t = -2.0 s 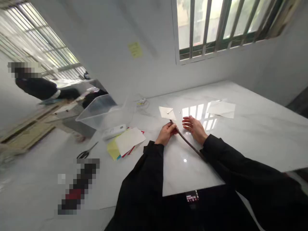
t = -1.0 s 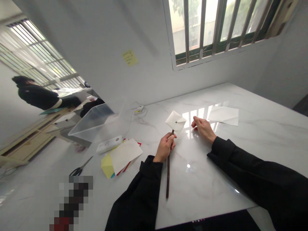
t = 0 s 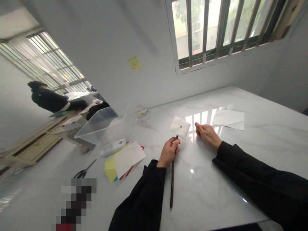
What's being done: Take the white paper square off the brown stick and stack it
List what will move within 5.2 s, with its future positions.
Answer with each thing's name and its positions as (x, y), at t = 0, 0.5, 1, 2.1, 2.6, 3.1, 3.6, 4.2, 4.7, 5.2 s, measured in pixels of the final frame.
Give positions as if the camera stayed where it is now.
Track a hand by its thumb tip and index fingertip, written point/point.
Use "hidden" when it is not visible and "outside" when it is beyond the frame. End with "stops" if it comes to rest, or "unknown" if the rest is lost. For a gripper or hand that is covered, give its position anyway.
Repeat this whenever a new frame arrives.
white paper square: (180, 126) (182, 127) (168, 120) (170, 135) (174, 138) (176, 138) (177, 141) (177, 138) (181, 132) (178, 132)
brown stick: (173, 172) (173, 172) (181, 163) (197, 178) (200, 186) (202, 191) (199, 193) (185, 190) (180, 183) (179, 185)
small metal pin: (181, 126) (183, 126) (169, 120) (170, 135) (175, 139) (178, 138) (178, 139) (179, 136) (181, 132) (181, 133)
left hand: (179, 140)/(179, 144) (182, 141)/(180, 146) (174, 135)/(176, 137) (170, 135)/(169, 132) (174, 136)/(173, 136) (177, 136)/(178, 138) (179, 138)/(179, 140) (176, 134)/(179, 136) (181, 131)/(182, 133) (179, 133)/(181, 136)
right hand: (195, 122)/(199, 136) (191, 124)/(193, 122) (183, 143)/(182, 145) (185, 156)/(182, 157) (184, 127)/(184, 129) (179, 138)/(178, 137) (179, 140)/(178, 139) (180, 137)/(179, 136) (182, 133)/(182, 132) (181, 133)/(182, 133)

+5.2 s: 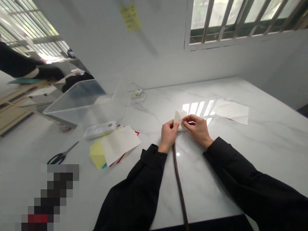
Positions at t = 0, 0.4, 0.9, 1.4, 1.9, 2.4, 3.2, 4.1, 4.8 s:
white paper square: (180, 119) (173, 116) (166, 113) (167, 113) (168, 114) (168, 114) (178, 115) (179, 118) (183, 123)
left hand: (181, 121)/(182, 125) (170, 119)/(173, 121) (165, 117)/(163, 117) (168, 119)/(166, 118) (168, 119)/(166, 118) (171, 120)/(167, 117) (175, 122)/(172, 117) (173, 119)/(168, 113) (180, 129)/(175, 113)
right hand: (183, 121)/(183, 121) (188, 119)/(188, 118) (190, 120)/(188, 118) (188, 117)/(187, 118) (189, 119)/(185, 119) (187, 121)/(185, 123) (180, 123)/(188, 106) (189, 120)/(185, 111) (190, 119)/(186, 112)

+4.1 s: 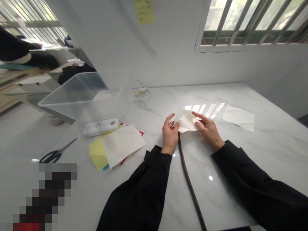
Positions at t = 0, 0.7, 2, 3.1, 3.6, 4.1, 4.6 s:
white paper square: (186, 120) (194, 126) (129, 127) (133, 139) (125, 137) (126, 138) (123, 138)
left hand: (182, 121)/(175, 114) (189, 132)/(184, 115) (116, 124)/(113, 105) (129, 148)/(124, 133) (114, 146)/(123, 135) (123, 137)/(120, 140) unknown
right hand: (196, 123)/(192, 114) (197, 123)/(193, 115) (199, 138)/(191, 130) (198, 140)/(191, 133) stops

